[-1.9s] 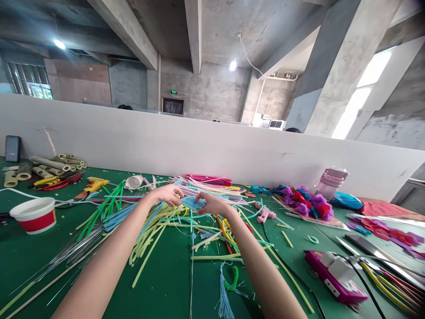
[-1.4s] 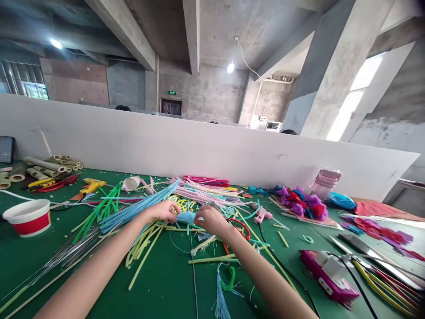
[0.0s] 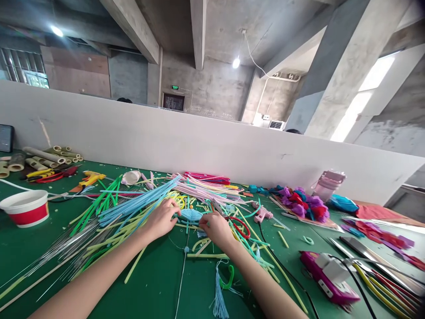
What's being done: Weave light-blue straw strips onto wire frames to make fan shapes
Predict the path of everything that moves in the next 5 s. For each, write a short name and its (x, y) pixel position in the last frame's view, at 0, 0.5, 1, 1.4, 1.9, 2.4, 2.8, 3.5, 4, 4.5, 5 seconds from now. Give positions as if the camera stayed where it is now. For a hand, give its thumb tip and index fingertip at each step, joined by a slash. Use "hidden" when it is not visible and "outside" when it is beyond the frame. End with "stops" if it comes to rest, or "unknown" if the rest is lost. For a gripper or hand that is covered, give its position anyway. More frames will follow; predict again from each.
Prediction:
light-blue woven fan on wire frame: (191, 215) (192, 215) (191, 217) (191, 217) (187, 221) stops
left hand: (176, 218)/(180, 217) (180, 219)/(183, 223) (183, 217)/(182, 219) (186, 213)/(186, 218) (187, 216)/(188, 216) (189, 215)/(189, 209) (189, 216)/(189, 209) (190, 218)/(191, 216) (191, 219)/(192, 217) (190, 214)/(189, 218) (188, 214)/(188, 218)
right hand: (203, 224)/(200, 226) (201, 225)/(200, 224) (204, 227)/(202, 226) (197, 223)/(196, 220) (190, 221)/(191, 221) (189, 220)/(191, 222) (187, 220)/(188, 222) (188, 221)/(188, 223) (187, 223)/(188, 224) (185, 228)/(186, 226) (182, 232)/(187, 233)

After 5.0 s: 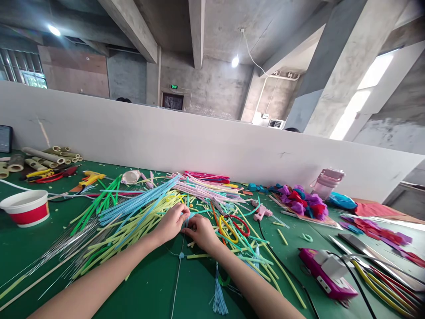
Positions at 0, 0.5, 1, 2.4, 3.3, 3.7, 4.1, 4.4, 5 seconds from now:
light-blue woven fan on wire frame: (187, 221) (189, 215) (189, 214) (190, 213) (188, 195) (191, 202) (191, 207) (192, 207) (188, 206)
left hand: (188, 213)/(188, 217) (187, 208)/(187, 211) (185, 221)/(185, 219) (187, 216)/(182, 218) (185, 204)/(178, 207) (186, 202)/(180, 196) (187, 203)/(186, 200) (188, 204)/(185, 201) (194, 216)/(191, 197)
right hand: (182, 231)/(187, 232) (186, 225)/(187, 225) (190, 223)/(189, 224) (198, 210)/(199, 214) (201, 203)/(202, 201) (198, 212)/(204, 195) (194, 219)/(192, 219) (195, 216)/(194, 215) (195, 208)/(197, 210)

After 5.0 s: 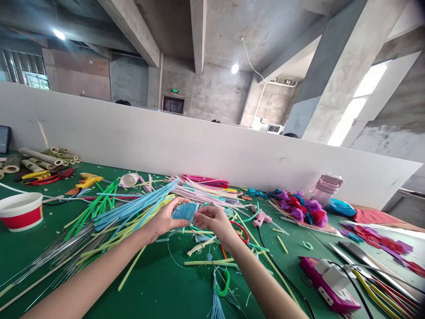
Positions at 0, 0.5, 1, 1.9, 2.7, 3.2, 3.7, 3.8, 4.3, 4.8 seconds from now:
light-blue woven fan on wire frame: (186, 212) (191, 198) (192, 189) (202, 169) (199, 171) (197, 170) (198, 169) (197, 168) (197, 170) (191, 193)
left hand: (192, 222)/(190, 202) (201, 207)/(196, 192) (204, 198)/(202, 192) (194, 177)/(193, 174) (193, 173)/(194, 174) (193, 173)/(193, 173) (191, 172)/(192, 173) (191, 171)/(191, 172) (187, 185)/(192, 174) (194, 197)/(190, 200)
right hand: (193, 213)/(196, 215) (198, 198)/(200, 202) (198, 189)/(201, 192) (215, 175)/(216, 178) (212, 176)/(212, 179) (201, 184)/(199, 183) (200, 188)/(200, 183) (201, 189)/(203, 184) (206, 185)/(204, 186) (196, 202)/(195, 200)

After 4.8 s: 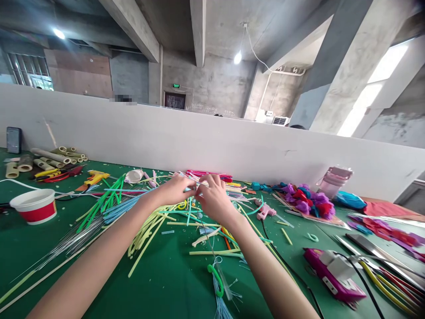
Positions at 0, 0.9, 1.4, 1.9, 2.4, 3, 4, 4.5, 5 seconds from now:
light-blue woven fan on wire frame: (195, 187) (193, 208) (188, 213) (184, 213) (181, 213) (181, 213) (181, 213) (190, 191) (242, 148)
single light-blue straw strip: hidden hidden hidden hidden hidden hidden hidden (225, 206) (279, 180)
left hand: (197, 191)/(194, 194) (199, 220)/(197, 214) (181, 226)/(178, 228) (184, 232)/(186, 213) (163, 209)/(163, 206) (154, 203)/(154, 206) (174, 203)/(172, 208) (187, 187)/(182, 185) (204, 192)/(205, 188)
right hand: (199, 195)/(198, 194) (193, 215)/(194, 208) (200, 229)/(200, 229) (201, 225)/(197, 227) (218, 194)/(213, 192) (196, 203)/(193, 203) (205, 182)/(202, 187) (202, 191)/(200, 192) (248, 149)/(247, 154)

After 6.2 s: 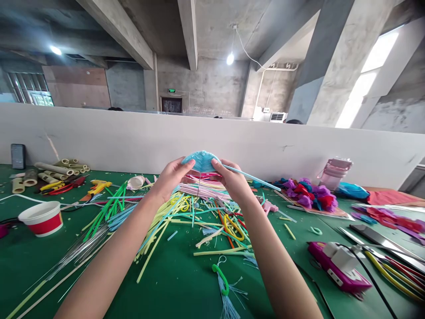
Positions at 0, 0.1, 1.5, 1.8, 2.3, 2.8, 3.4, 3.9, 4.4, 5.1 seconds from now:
light-blue woven fan on wire frame: (201, 162) (201, 161) (191, 172) (192, 173) (192, 178) (187, 181) (180, 173) (188, 169) (188, 172) (191, 205)
single light-blue straw strip: (246, 175) (250, 176) (235, 178) (237, 178) (230, 179) (258, 159) (249, 154) (230, 168) (211, 170) (212, 192)
left hand: (197, 160)/(201, 161) (195, 157)/(199, 157) (198, 181)/(198, 180) (198, 176)/(196, 177) (195, 177)/(194, 177) (188, 175)/(185, 174) (178, 164)/(178, 165) (182, 167)/(185, 166) (184, 176)/(187, 167) (182, 216)/(185, 213)
right hand: (212, 159)/(207, 163) (212, 157)/(206, 160) (199, 171)/(199, 169) (196, 174)/(196, 173) (195, 179)/(194, 178) (226, 156)/(219, 159) (225, 153)/(217, 157) (206, 170)/(203, 171) (203, 175)/(199, 180) (214, 185)/(210, 192)

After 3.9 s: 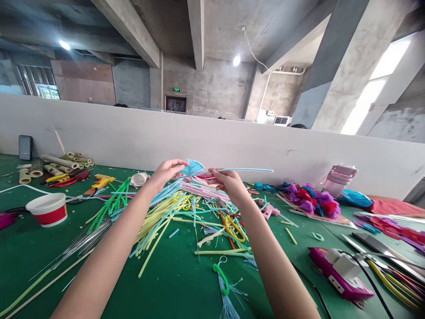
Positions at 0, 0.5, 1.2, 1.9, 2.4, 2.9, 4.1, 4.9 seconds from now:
light-blue woven fan on wire frame: (193, 168) (193, 171) (193, 204) (200, 201) (199, 199) (195, 194) (193, 191) (190, 207)
single light-blue straw strip: (236, 169) (215, 170) (215, 192) (225, 188) (229, 184) (233, 180) (220, 191) (218, 198)
left hand: (188, 166)/(190, 165) (189, 175)/(192, 166) (184, 214)/(187, 212) (194, 213)/(196, 207) (196, 211)/(197, 207) (189, 195)/(192, 197) (186, 198)/(188, 201) (181, 205)/(180, 209)
right hand: (211, 170)/(208, 171) (207, 175)/(203, 180) (217, 185)/(213, 192) (219, 190)/(217, 192) unknown

